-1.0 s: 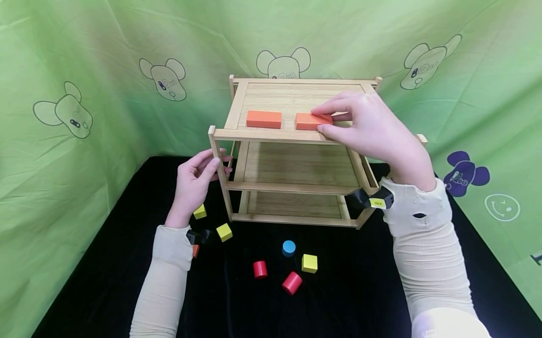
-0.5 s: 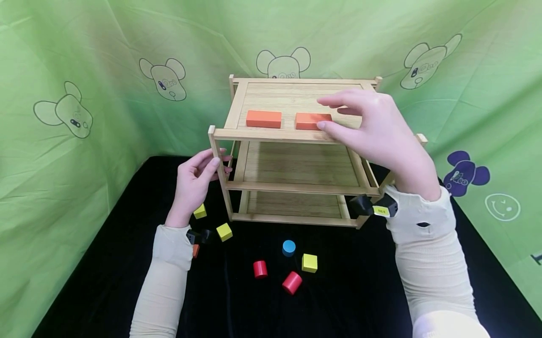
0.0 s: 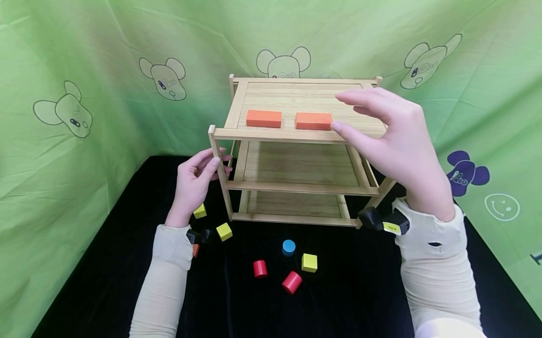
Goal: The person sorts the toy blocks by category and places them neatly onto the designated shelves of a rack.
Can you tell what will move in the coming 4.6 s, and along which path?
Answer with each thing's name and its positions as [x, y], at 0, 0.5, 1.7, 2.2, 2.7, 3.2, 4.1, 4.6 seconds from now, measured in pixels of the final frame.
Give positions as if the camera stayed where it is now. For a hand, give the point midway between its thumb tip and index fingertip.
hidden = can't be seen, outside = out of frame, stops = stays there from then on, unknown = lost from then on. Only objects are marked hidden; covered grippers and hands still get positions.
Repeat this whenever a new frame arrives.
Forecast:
left hand: [236, 153] [236, 153] [236, 153] [237, 153] [237, 153] [237, 153] [229, 156] [223, 167]
right hand: [352, 113] [378, 116] [429, 131] [426, 150] [411, 160] stops

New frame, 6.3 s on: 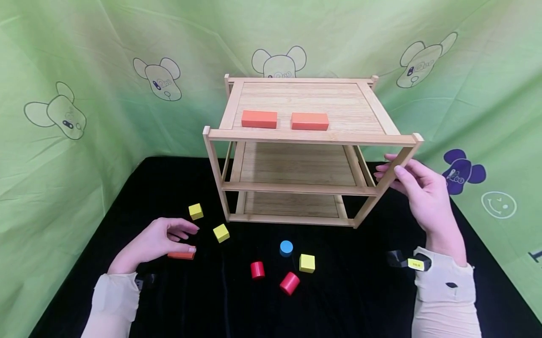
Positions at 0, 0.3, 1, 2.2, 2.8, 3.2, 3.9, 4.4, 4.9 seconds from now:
orange rectangular block: [181, 254] [183, 251] [183, 252] [190, 244] [197, 243] [206, 241] [224, 232] [239, 235] [254, 233]
left hand: [210, 239] [207, 249] [203, 254] [210, 245] [218, 245] [227, 242] [246, 232] [262, 234] [277, 232]

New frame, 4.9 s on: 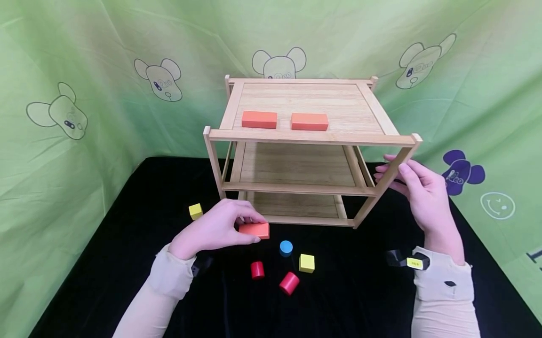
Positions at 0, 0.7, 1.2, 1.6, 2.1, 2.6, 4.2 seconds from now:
orange rectangular block: [254, 231] [270, 220] [290, 210] [307, 203] [332, 195] [356, 168] [367, 119]
left hand: [277, 232] [293, 221] [314, 211] [333, 205] [359, 196] [382, 168] [381, 126]

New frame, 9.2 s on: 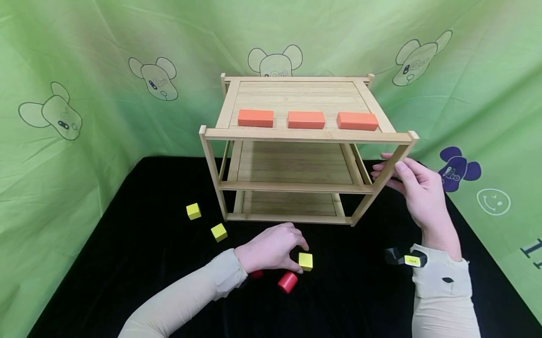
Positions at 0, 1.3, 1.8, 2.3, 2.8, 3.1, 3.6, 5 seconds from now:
yellow cube: [306, 262] [298, 244] [289, 236] [278, 229] [271, 218] [265, 212] [258, 200] [261, 176]
left hand: [319, 261] [310, 244] [302, 235] [291, 228] [283, 218] [277, 212] [270, 201] [273, 175]

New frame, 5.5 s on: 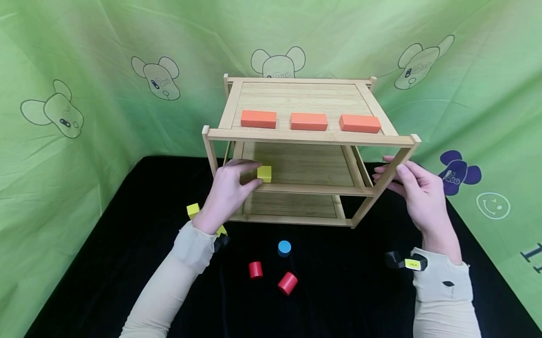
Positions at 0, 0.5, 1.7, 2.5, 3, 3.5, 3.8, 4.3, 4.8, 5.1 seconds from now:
left hand: [276, 172] [275, 171] [273, 176] [265, 190] [258, 203] [250, 214] [241, 219] [233, 226] [232, 234] [232, 235]

